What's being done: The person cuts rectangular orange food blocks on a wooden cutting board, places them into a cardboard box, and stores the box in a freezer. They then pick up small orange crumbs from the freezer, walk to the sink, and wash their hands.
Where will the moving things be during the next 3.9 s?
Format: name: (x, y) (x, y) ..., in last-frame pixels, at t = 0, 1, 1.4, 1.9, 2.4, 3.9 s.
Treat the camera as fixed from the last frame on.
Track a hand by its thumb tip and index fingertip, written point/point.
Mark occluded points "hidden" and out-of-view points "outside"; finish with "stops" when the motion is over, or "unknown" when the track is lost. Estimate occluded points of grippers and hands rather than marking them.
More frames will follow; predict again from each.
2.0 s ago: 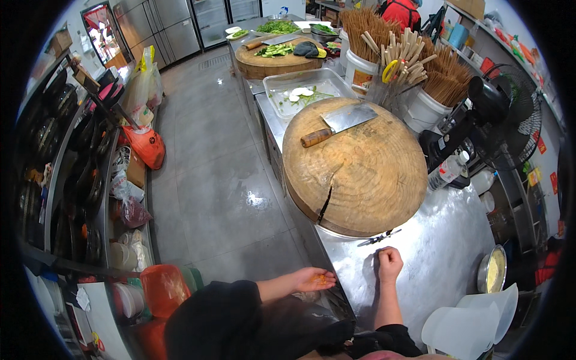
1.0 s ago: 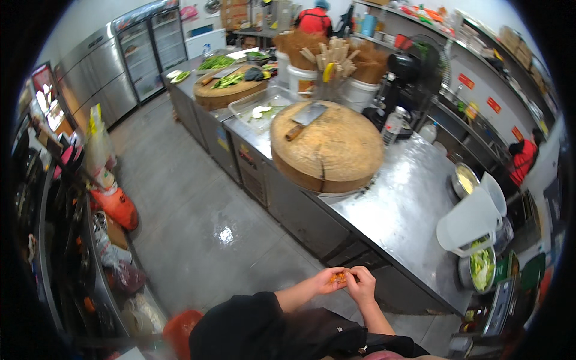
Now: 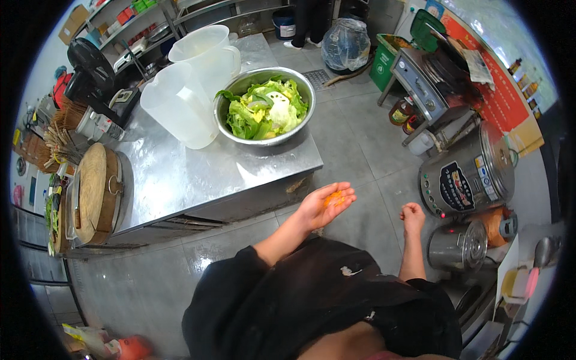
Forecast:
small orange food crumbs: (334, 199) (369, 73) (358, 57) (344, 26) outside hidden
left hand: (333, 184)/(347, 185) (362, 66)/(367, 65) (351, 50)/(355, 49) (339, 20)/(342, 21) outside outside
right hand: (404, 209)/(405, 209) (430, 132)/(431, 132) (406, 91)/(406, 92) (409, 78)/(410, 78) (401, 60)/(401, 61) outside

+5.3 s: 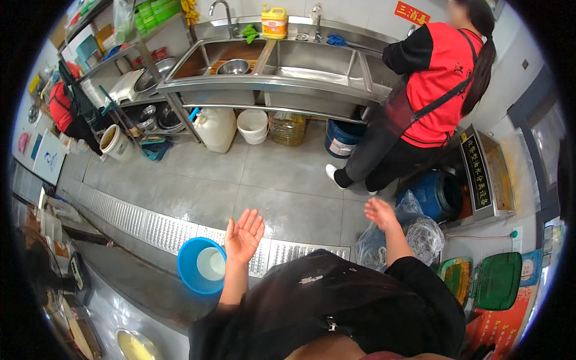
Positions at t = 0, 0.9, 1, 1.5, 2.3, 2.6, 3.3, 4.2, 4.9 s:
left hand: (229, 218)/(248, 210) (182, 154)/(199, 140) (175, 156)/(191, 142) (182, 157)/(191, 155) (207, 225)/(205, 223) (201, 205)/(198, 203) (209, 193)/(207, 191) (214, 212)/(213, 212) (212, 201)/(215, 202)
right hand: (374, 198)/(369, 201) (321, 98)/(302, 100) (312, 99)/(295, 103) (310, 143)/(308, 151) (318, 153)/(317, 158) (332, 167)/(330, 174) (343, 188)/(340, 195) (345, 190)/(342, 197) (347, 194)/(345, 199)

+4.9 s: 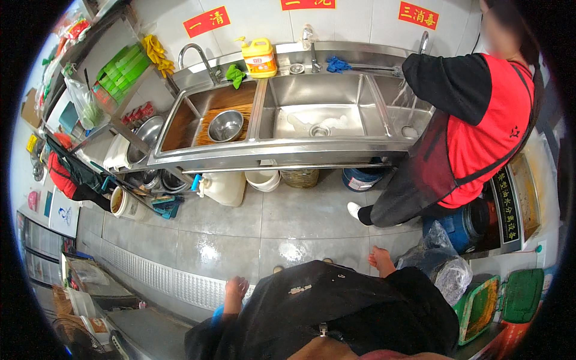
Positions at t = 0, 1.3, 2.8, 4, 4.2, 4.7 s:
left hand: (235, 277)/(239, 276) (240, 282)/(242, 282) (233, 268)/(236, 270) (248, 41)/(248, 38) (251, 42)/(250, 40) (255, 39)/(251, 41)
right hand: (373, 246)/(371, 251) (375, 245)/(374, 253) (371, 209)/(364, 212) (249, 53)/(245, 57) (246, 51)/(241, 54) (244, 49)/(238, 50)

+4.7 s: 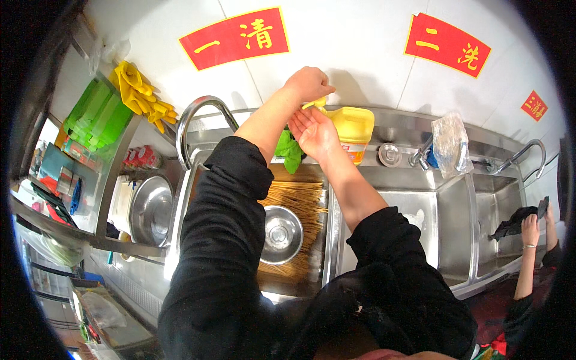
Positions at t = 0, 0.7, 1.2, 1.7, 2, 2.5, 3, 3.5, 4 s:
left hand: (333, 90)/(322, 89) (336, 90)/(327, 91) (336, 81)/(327, 83) (267, 87)/(289, 88) (289, 134)/(323, 127) (416, 200)/(425, 189) (461, 261)/(477, 252) (470, 315)/(487, 306) (457, 308)/(483, 290)
right hand: (311, 108)/(299, 108) (310, 105)/(299, 102) (309, 105)/(299, 105) (324, 125)/(311, 127) (368, 164)/(352, 156) (414, 223)/(418, 200) (466, 275)/(479, 253) (465, 331)/(485, 312) (464, 316)/(486, 290)

